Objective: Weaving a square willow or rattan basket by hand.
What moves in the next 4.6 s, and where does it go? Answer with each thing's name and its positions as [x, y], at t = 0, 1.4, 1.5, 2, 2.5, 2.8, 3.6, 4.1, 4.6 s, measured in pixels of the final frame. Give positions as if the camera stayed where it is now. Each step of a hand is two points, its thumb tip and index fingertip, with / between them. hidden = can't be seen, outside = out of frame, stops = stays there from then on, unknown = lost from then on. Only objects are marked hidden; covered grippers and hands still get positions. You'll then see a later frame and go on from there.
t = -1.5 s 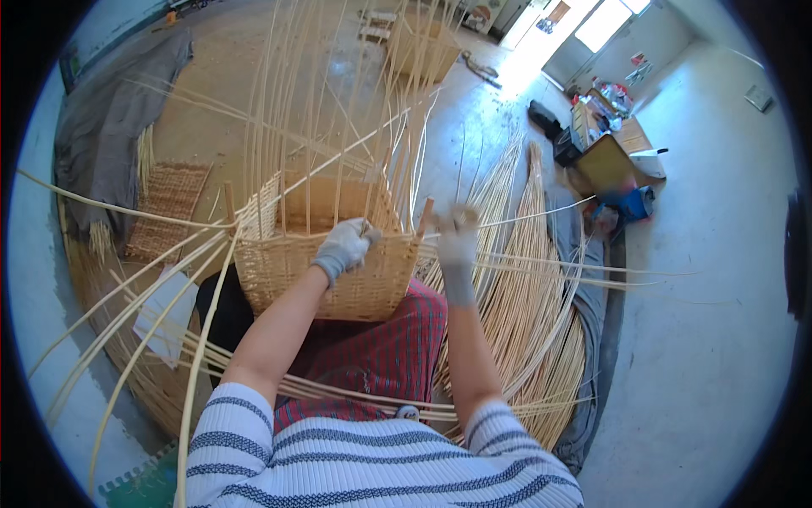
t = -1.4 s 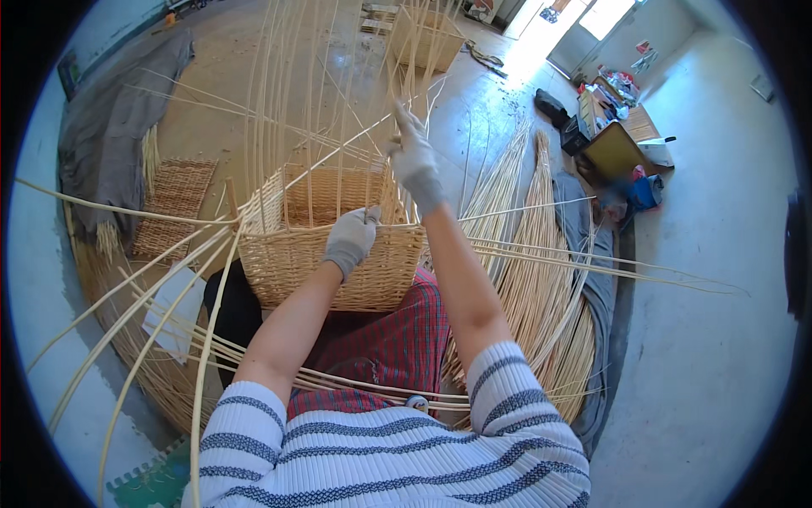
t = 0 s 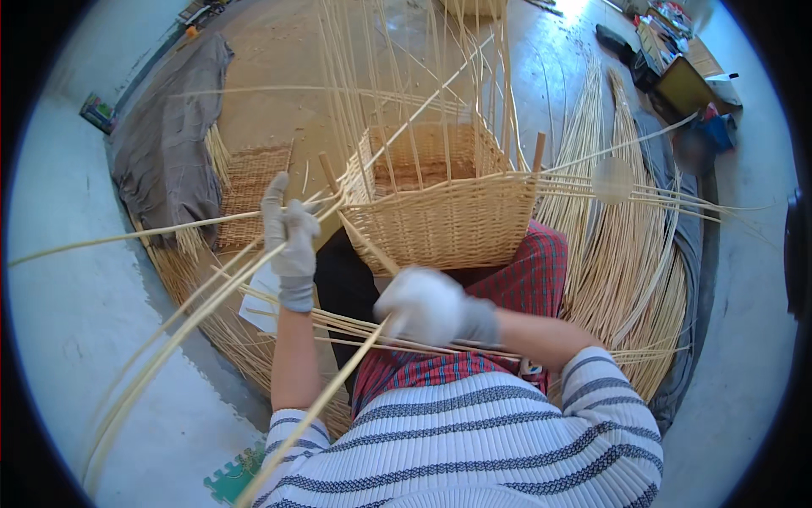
left hand: [301, 206]/[299, 182] [378, 194]/[351, 180] [378, 195]/[351, 181] [394, 208]/[393, 199] [412, 181]/[413, 189] [413, 171]/[403, 168] [467, 173]/[456, 185] [497, 156]/[493, 153] [514, 172]/[507, 141]
right hand: [384, 324]/[396, 313] [339, 82]/[356, 56] [337, 87]/[354, 72] [491, 183]/[480, 178] [434, 110]/[432, 84] [510, 166]/[496, 177] [543, 144]/[548, 130] [587, 175]/[592, 174] [608, 127]/[613, 118]

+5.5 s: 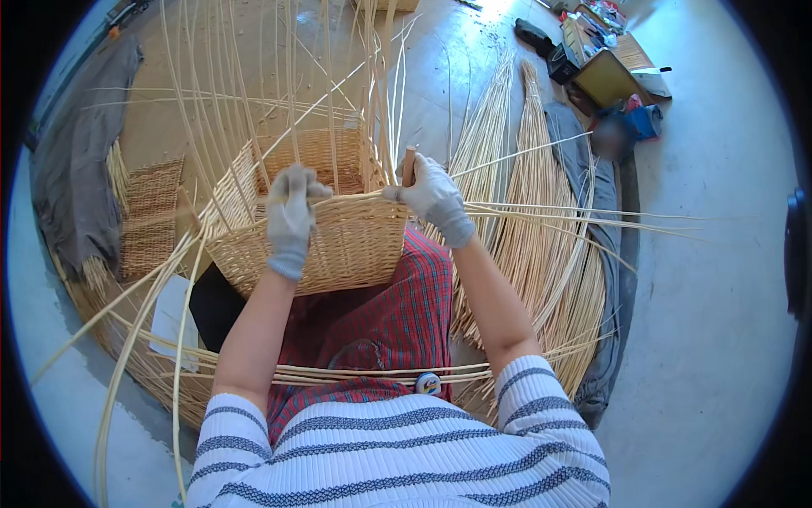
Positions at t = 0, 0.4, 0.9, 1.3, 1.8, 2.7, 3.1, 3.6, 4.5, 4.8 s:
square woven willow basket: [311, 218] [308, 215] [309, 219] [316, 218] [310, 217] [298, 223] [305, 220] [296, 226] [309, 222] [307, 219]
left hand: [303, 170]/[313, 177] [349, 236]/[344, 207] [201, 257]/[204, 245] [225, 264]/[206, 236] [229, 264]/[209, 234] [258, 219]/[258, 221] [255, 215]/[256, 219] [253, 194]/[242, 196] [300, 200]/[290, 181] [339, 202]/[334, 176]
right hand: [387, 194]/[410, 180] [397, 173]/[414, 169] [216, 216]/[236, 190] [214, 164]/[261, 153] [153, 146]/[173, 109] [317, 202]/[322, 196] [273, 153]/[281, 111] [354, 195]/[350, 192] [420, 212]/[427, 199] [406, 198]/[413, 196]

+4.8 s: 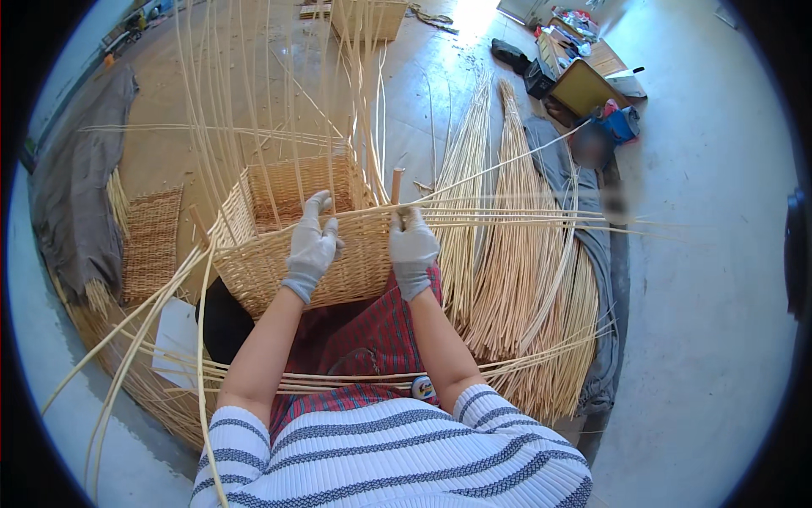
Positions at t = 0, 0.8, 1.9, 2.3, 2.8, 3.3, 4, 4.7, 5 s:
left hand: [333, 219]/[327, 196] [347, 202]/[344, 218] [192, 323]/[202, 311] [213, 297]/[189, 264] [189, 290]/[193, 277] [246, 248]/[224, 231] [239, 244]/[219, 232] [270, 219]/[275, 231] [272, 222]/[277, 232]
right hand: [393, 213]/[401, 211] [359, 126]/[353, 100] [205, 421]/[163, 392] [229, 425]/[224, 399] [332, 192]/[321, 207] [329, 213]/[325, 209] [244, 158]/[256, 117] [353, 217]/[354, 212] [272, 144]/[273, 110]

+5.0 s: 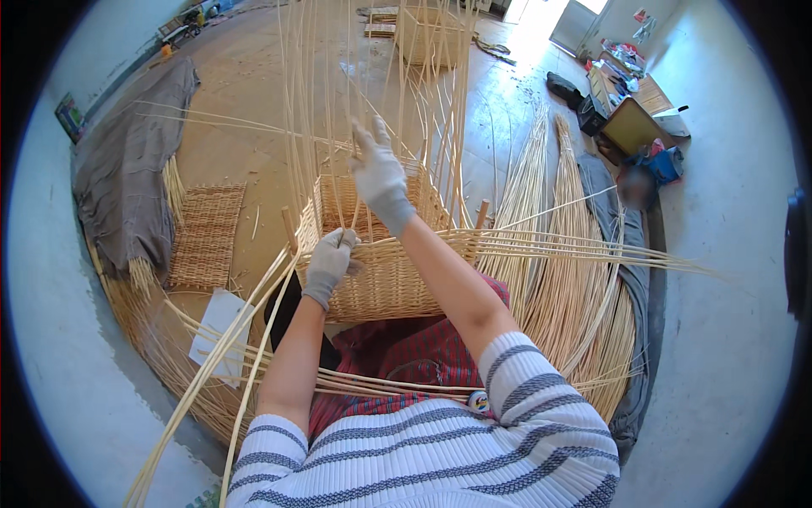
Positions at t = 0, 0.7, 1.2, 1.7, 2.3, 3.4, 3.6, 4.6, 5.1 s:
left hand: [354, 233]/[356, 243] [355, 208]/[347, 204] [407, 232]/[402, 237] [434, 257]/[452, 220] [286, 269]/[289, 263] [337, 241]/[336, 234] [336, 239]/[336, 242] [383, 232]/[382, 241] [382, 208]/[366, 200]
right hand: [371, 160]/[376, 127] [466, 228]/[465, 228] [472, 208]/[477, 192] [500, 183]/[513, 153] [328, 329]/[315, 321] [382, 192]/[380, 176] [345, 158]/[347, 124] [402, 175]/[404, 147] [467, 229]/[465, 226]

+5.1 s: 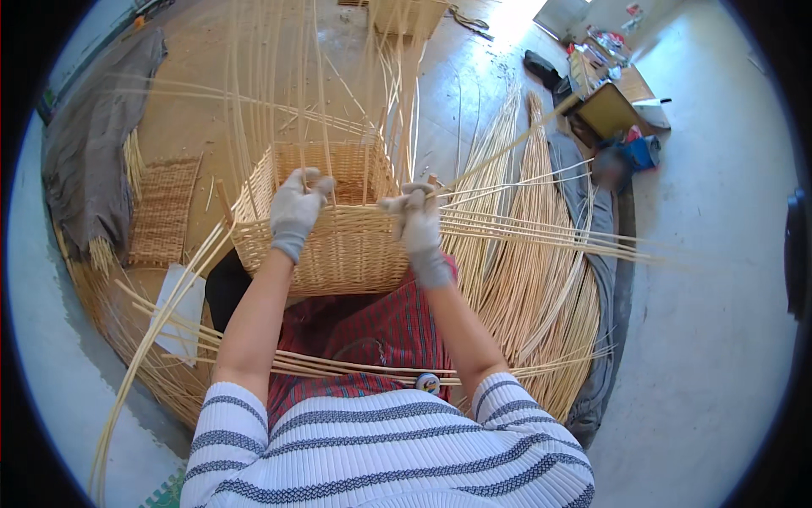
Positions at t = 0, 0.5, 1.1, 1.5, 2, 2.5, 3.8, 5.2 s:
left hand: [322, 176]/[307, 167] [374, 194]/[366, 202] [388, 194]/[382, 194] [366, 194]/[364, 197] [223, 250]/[215, 242] [229, 234]/[218, 206] [259, 216]/[245, 209] [296, 205]/[295, 215]
right hand: [413, 198]/[411, 195] [412, 136]/[420, 107] [476, 199]/[475, 190] [470, 207]/[457, 210] [225, 346]/[211, 332] [228, 379]/[232, 357] [256, 129]/[257, 84] [347, 173]/[350, 161]

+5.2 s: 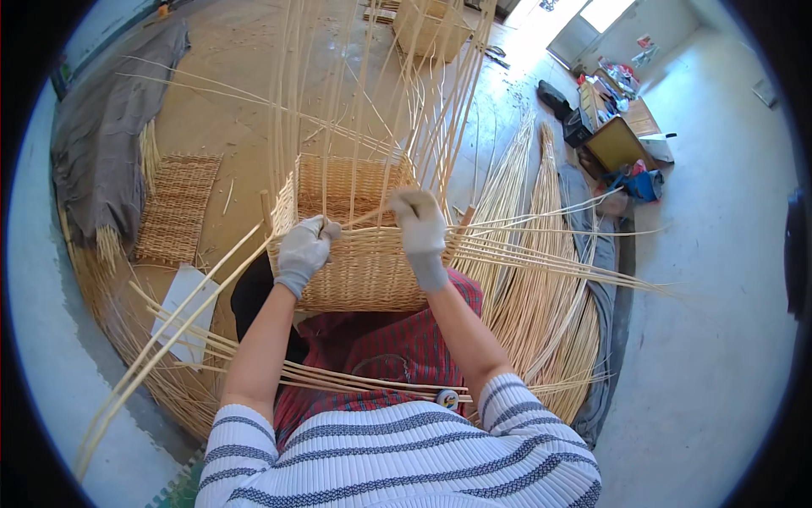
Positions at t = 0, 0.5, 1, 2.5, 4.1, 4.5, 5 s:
left hand: [334, 221]/[329, 230] [346, 207]/[330, 206] [383, 219]/[376, 215] [421, 232]/[420, 216] [269, 254]/[265, 242] [257, 241]/[253, 227] [270, 217]/[273, 214]
right hand: [391, 196]/[394, 184] [421, 228]/[407, 233] [440, 206]/[443, 196] [451, 216]/[453, 200] [233, 307]/[237, 296] [150, 230]/[145, 207] [228, 154]/[229, 147]

